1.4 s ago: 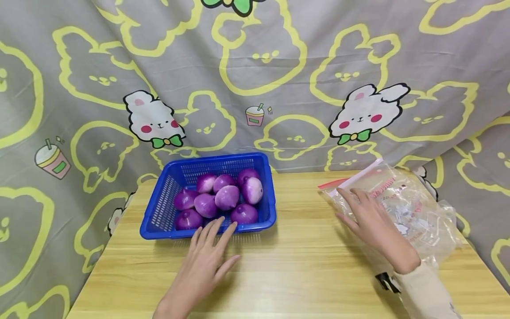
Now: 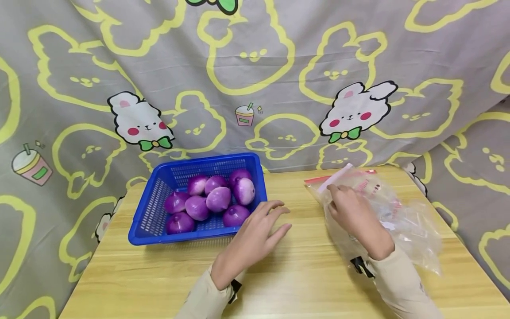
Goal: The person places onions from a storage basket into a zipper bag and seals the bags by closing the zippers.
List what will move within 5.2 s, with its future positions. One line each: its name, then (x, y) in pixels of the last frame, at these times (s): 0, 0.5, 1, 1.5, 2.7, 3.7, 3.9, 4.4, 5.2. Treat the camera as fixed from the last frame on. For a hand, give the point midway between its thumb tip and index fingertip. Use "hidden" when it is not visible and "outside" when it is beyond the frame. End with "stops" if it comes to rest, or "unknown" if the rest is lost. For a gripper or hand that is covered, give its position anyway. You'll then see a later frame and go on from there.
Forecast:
clear zipper bag with pale pink zipper: (375, 217) (356, 222) (340, 233) (312, 203) (299, 203) (290, 187) (290, 188) (280, 197) (281, 202)
left hand: (291, 219) (288, 211) (290, 214) (288, 216) (279, 218) (271, 215) (270, 214) (251, 224) (251, 221)
right hand: (336, 200) (319, 206) (291, 235) (290, 253) (302, 214) (316, 193) (312, 190) (304, 188) (312, 189)

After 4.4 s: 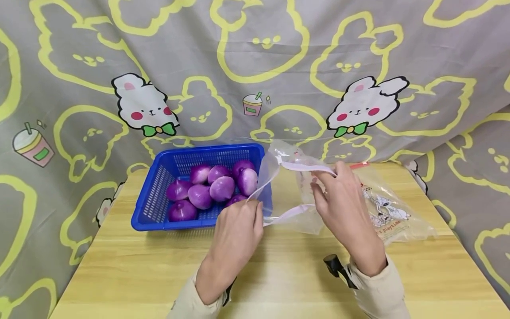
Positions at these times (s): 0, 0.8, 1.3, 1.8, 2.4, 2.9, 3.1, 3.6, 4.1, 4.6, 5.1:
clear zipper bag with pale pink zipper: (291, 188) (290, 193) (297, 208) (299, 206) (312, 226) (310, 220) (309, 217) (316, 212) (318, 209) stops
left hand: (259, 214) (258, 211) (264, 205) (263, 207) (278, 222) (277, 219) (277, 215) (249, 193) (235, 181) (230, 185) (226, 185)
right hand: (313, 181) (320, 182) (308, 193) (337, 208) (327, 214) (320, 214) (321, 211) (323, 209) (325, 208) stops

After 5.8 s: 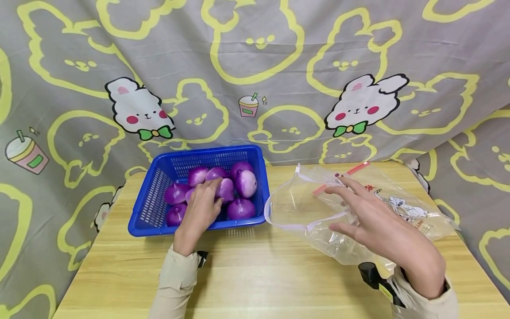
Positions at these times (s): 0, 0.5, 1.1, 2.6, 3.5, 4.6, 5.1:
clear zipper bag with pale pink zipper: (319, 214) (319, 214) (319, 214) (313, 213) (302, 198) (306, 192) (306, 193)
light purple onion: (222, 189) (222, 185) (224, 182) (267, 201) (321, 219) stops
left hand: (221, 190) (220, 186) (222, 183) (263, 204) (263, 204) (257, 200) (249, 189)
right hand: (327, 210) (328, 209) (328, 211) (316, 209) (316, 200) (327, 197) (327, 197)

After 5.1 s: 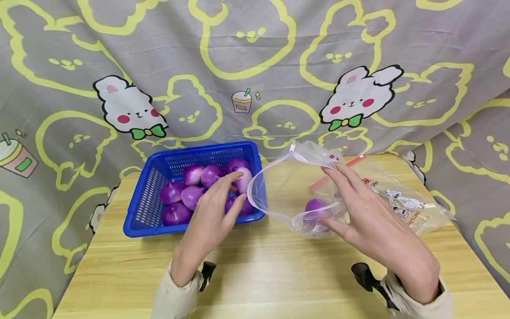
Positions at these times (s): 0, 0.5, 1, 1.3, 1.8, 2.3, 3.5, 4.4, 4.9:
purple and white onion: (242, 179) (242, 179) (242, 179) (242, 179) (244, 179) (240, 178) (236, 167) (269, 190) (276, 191)
left hand: (244, 186) (238, 185) (234, 179) (243, 175) (244, 178) (240, 176) (235, 165) (267, 195) (270, 194)

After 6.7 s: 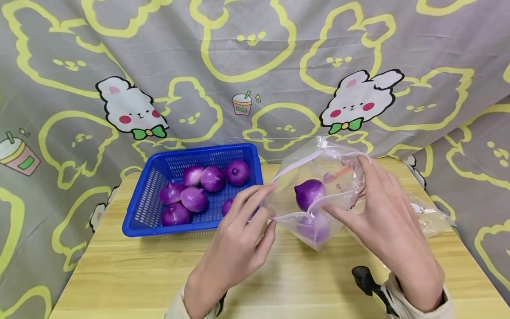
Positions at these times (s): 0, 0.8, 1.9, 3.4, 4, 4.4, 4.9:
clear zipper bag with pale pink zipper: (316, 191) (310, 187) (306, 190) (305, 191) stops
dark purple onion: (231, 208) (231, 208) (237, 208) (236, 197) (236, 193) (234, 188) (231, 179)
left hand: (273, 221) (245, 187) (240, 201) (239, 195) (239, 192) (237, 188) (233, 180)
right hand: (340, 182) (334, 184) (330, 183) (328, 184) stops

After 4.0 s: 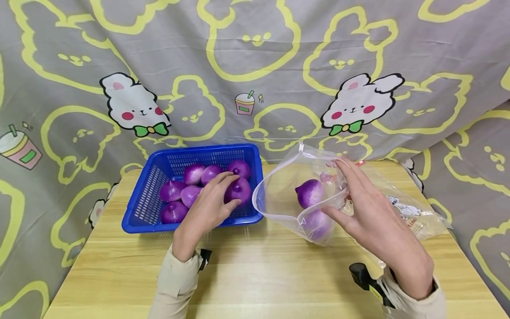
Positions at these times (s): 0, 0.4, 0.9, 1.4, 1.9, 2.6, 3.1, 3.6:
dark purple onion: (237, 191) (236, 186) (234, 177) (235, 174) (242, 176) (270, 202) (271, 209) (303, 220)
left hand: (240, 190) (239, 186) (235, 178) (236, 176) (243, 182) (272, 206) (274, 209) (265, 205)
right hand: (329, 185) (329, 185) (328, 185) (327, 185) (323, 187) (319, 191) (321, 190) (322, 188)

